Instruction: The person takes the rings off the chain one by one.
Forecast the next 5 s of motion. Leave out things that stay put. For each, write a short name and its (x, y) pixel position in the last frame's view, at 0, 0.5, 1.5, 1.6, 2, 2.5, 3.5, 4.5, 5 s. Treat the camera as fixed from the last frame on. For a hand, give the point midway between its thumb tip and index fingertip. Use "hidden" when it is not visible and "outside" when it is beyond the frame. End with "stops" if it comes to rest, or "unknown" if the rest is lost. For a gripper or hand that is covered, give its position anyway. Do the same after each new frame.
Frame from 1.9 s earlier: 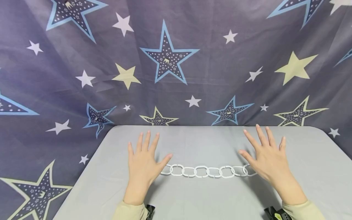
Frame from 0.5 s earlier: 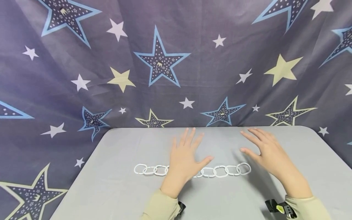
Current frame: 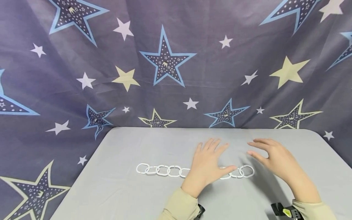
white plastic ring: (247, 171) (247, 171) (245, 172) (245, 172) (244, 172) (242, 169) (242, 160) (240, 158) (238, 156)
white plastic ring: (237, 174) (237, 174) (235, 174) (235, 174) (235, 174) (234, 171) (231, 163) (230, 161) (232, 164)
left hand: (228, 155) (230, 163) (227, 175) (227, 176) (226, 177) (228, 171) (222, 159) stops
right hand: (243, 147) (246, 152) (244, 171) (243, 172) (244, 177) (242, 172) (238, 158) (236, 157) (233, 155)

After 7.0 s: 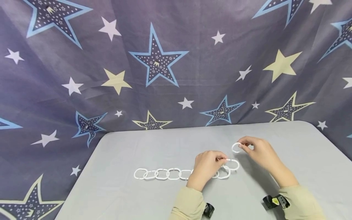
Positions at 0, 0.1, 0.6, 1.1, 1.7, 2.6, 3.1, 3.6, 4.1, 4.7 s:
white plastic ring: (238, 148) (237, 148) (238, 143) (240, 139) stops
white plastic ring: (233, 164) (232, 164) (231, 162) (231, 161) (231, 160) (230, 160) (229, 159) (229, 158) (229, 157) (226, 157)
left hand: (224, 159) (224, 158) (223, 157) (222, 156) (223, 155) (222, 155) (221, 155) (220, 154) stops
right hand: (234, 144) (233, 144) (235, 139) (235, 134) (233, 135) (239, 146) (235, 159) (229, 168) (224, 167) (222, 167)

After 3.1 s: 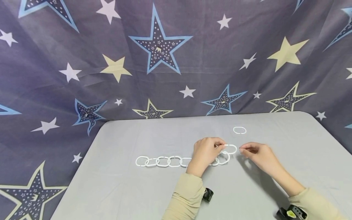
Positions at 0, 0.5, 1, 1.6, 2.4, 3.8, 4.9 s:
white plastic ring: (230, 149) (230, 148) (229, 147) (227, 147) (221, 149) (215, 152) (216, 159)
left hand: (222, 145) (221, 144) (221, 143) (219, 142) (217, 143) (210, 144) (213, 151)
right hand: (236, 149) (229, 158) (224, 157) stops

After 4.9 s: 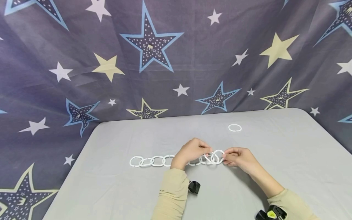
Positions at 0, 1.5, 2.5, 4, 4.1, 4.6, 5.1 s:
white plastic ring chain: (168, 161) (171, 161) (159, 162) (194, 160) (195, 160) (193, 160) (189, 161)
white plastic ring: (211, 158) (214, 142) (217, 132) (220, 129) stops
left hand: (208, 150) (207, 136) (211, 128) (211, 121) (211, 121) (207, 131) (205, 148)

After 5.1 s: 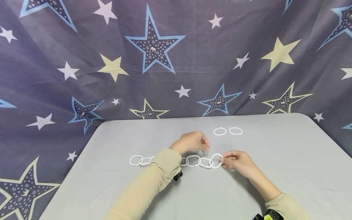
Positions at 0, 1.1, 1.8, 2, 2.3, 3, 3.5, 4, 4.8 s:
white plastic ring chain: (188, 161) (188, 163) (187, 162) (187, 162) (186, 162) (163, 160) stops
white plastic ring: (217, 161) (216, 161) (215, 160) (214, 160) (212, 160) (210, 160) (210, 160) (212, 157) (225, 149)
left hand: (205, 149) (204, 160) (204, 157) (203, 155) (200, 150) (200, 151) (200, 152) (197, 149) (198, 149)
right hand: (217, 159) (217, 159) (216, 158) (214, 159) (213, 160) (210, 161) (210, 162) (213, 159) (226, 145)

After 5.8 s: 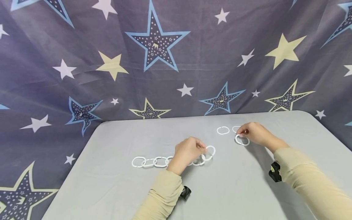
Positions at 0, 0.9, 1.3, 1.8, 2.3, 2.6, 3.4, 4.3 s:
white plastic ring chain: (166, 161) (166, 161) (166, 161) (165, 162) (162, 162) (183, 162) (179, 162) (176, 162)
left hand: (203, 149) (203, 148) (202, 147) (201, 146) (199, 145) (198, 144) (194, 141) (191, 139)
right hand: (234, 135) (232, 134) (228, 136) (220, 147) (206, 153) (200, 151) (193, 158) (186, 156)

